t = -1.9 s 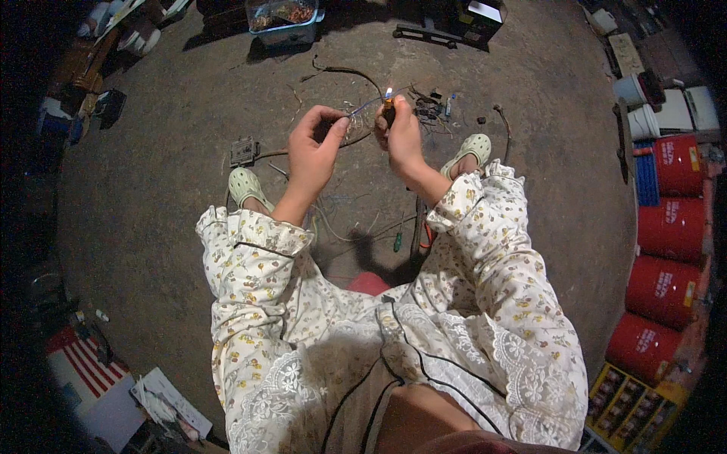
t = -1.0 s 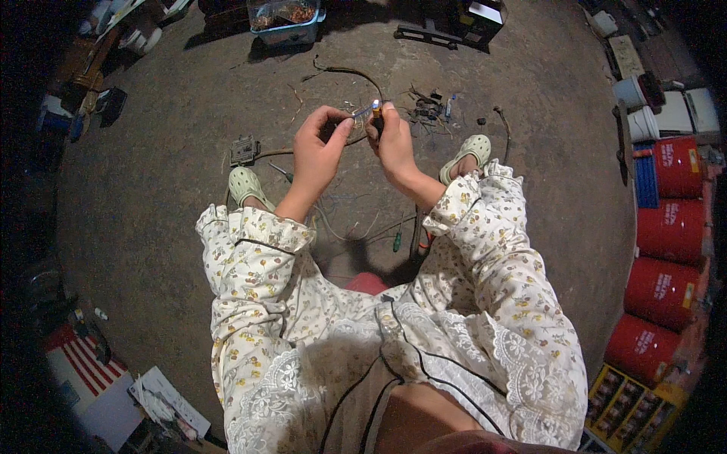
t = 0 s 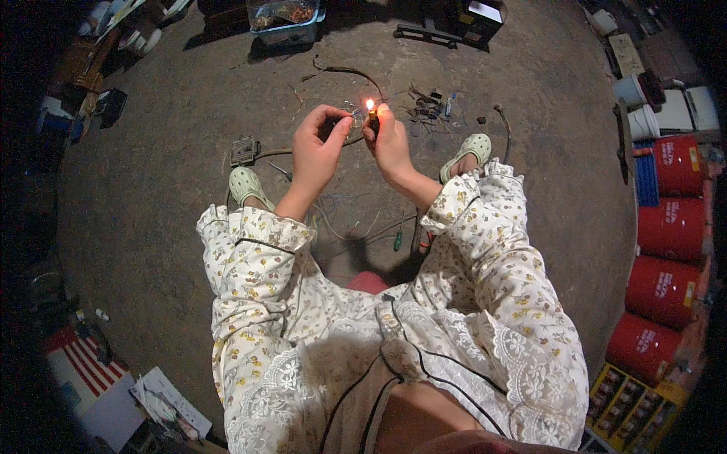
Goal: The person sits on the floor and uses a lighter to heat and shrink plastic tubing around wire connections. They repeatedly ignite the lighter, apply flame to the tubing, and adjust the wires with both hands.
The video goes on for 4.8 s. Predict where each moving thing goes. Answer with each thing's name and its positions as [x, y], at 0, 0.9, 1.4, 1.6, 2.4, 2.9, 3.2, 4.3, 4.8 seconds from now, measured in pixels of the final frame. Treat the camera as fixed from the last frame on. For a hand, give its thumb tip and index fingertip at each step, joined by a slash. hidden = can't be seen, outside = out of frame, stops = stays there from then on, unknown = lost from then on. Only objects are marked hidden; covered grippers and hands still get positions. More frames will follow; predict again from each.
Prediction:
black and yellow lighter: [373, 121] [365, 114] [366, 122] [367, 122] [372, 141] [384, 149] [384, 158] [375, 159] [372, 160]
thin blue wire: [359, 112] [343, 123] [338, 134] [335, 134] [333, 148] [347, 157] [358, 165] [348, 169] [344, 171]
left hand: [348, 120]/[347, 119] [332, 129]/[329, 134] [321, 116]/[312, 132] [317, 116]/[306, 131] [287, 121]/[274, 138] [286, 128]/[271, 144] [292, 118]/[290, 139] [252, 161]/[257, 163] [331, 169]/[336, 168]
right hand: [384, 106]/[369, 135] [356, 121]/[360, 111] [350, 135]/[352, 145] [350, 135]/[353, 146] [357, 153]/[359, 165] [367, 161]/[370, 172] [371, 171]/[374, 178] [465, 114]/[468, 116] [362, 164]/[360, 171]

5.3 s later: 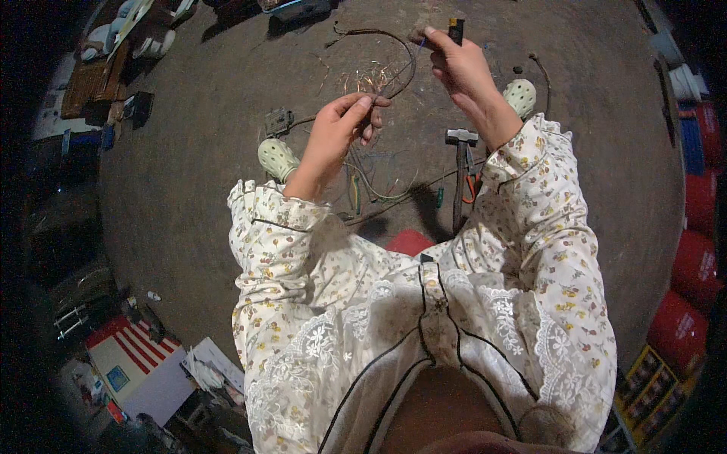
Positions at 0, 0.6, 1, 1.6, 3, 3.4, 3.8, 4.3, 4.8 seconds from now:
black and yellow lighter: [456, 33] [477, 14] [471, 27] [437, 30] [405, 62] [398, 62] [385, 78] [396, 67] [379, 88]
thin blue wire: [400, 72] [455, 9] [447, 14] [411, 71] [364, 78] [369, 77] [361, 89] [357, 85] [353, 67]
left hand: [367, 102]/[383, 106] [391, 123]/[397, 127] [421, 144]/[424, 140] [393, 98]/[406, 100] [347, 86]/[352, 89] [347, 87]/[347, 79] [345, 90]/[345, 85] [332, 94]/[333, 97] [332, 84]/[337, 89]
right hand: [428, 34]/[426, 44] [453, 15]/[455, 25] [447, 27]/[445, 35] [420, 28]/[416, 35] [382, 67]/[384, 75] [380, 74]/[380, 79] [372, 92]/[373, 101] [381, 78]/[386, 84] [376, 60]/[386, 96]

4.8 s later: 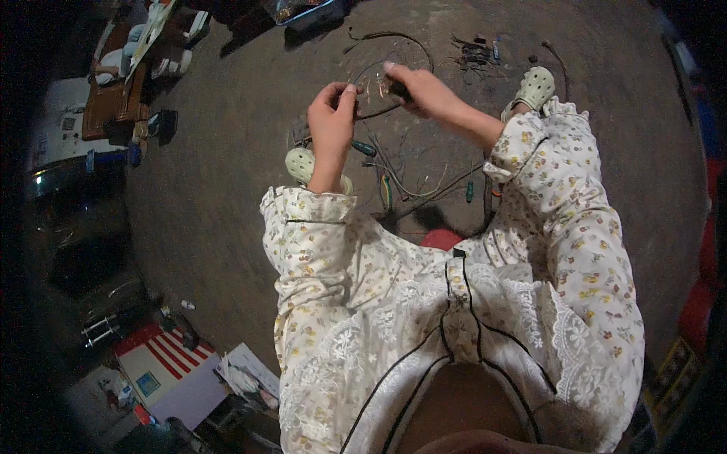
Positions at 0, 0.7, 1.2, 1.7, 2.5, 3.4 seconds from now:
black and yellow lighter: [399, 89] [402, 73] [402, 75] [403, 74] [406, 72] [414, 67]
thin blue wire: [370, 68] [379, 69] [383, 67] [382, 67] [384, 64] [389, 59]
left hand: [351, 87]/[356, 91] [369, 83]/[377, 88] [369, 83]/[378, 87] [368, 83]/[376, 88] stops
right hand: [392, 60]/[406, 96] [407, 58]/[407, 89] [406, 58]/[402, 91] [408, 58]/[409, 89] [406, 56]/[408, 87] [415, 54]/[413, 81]

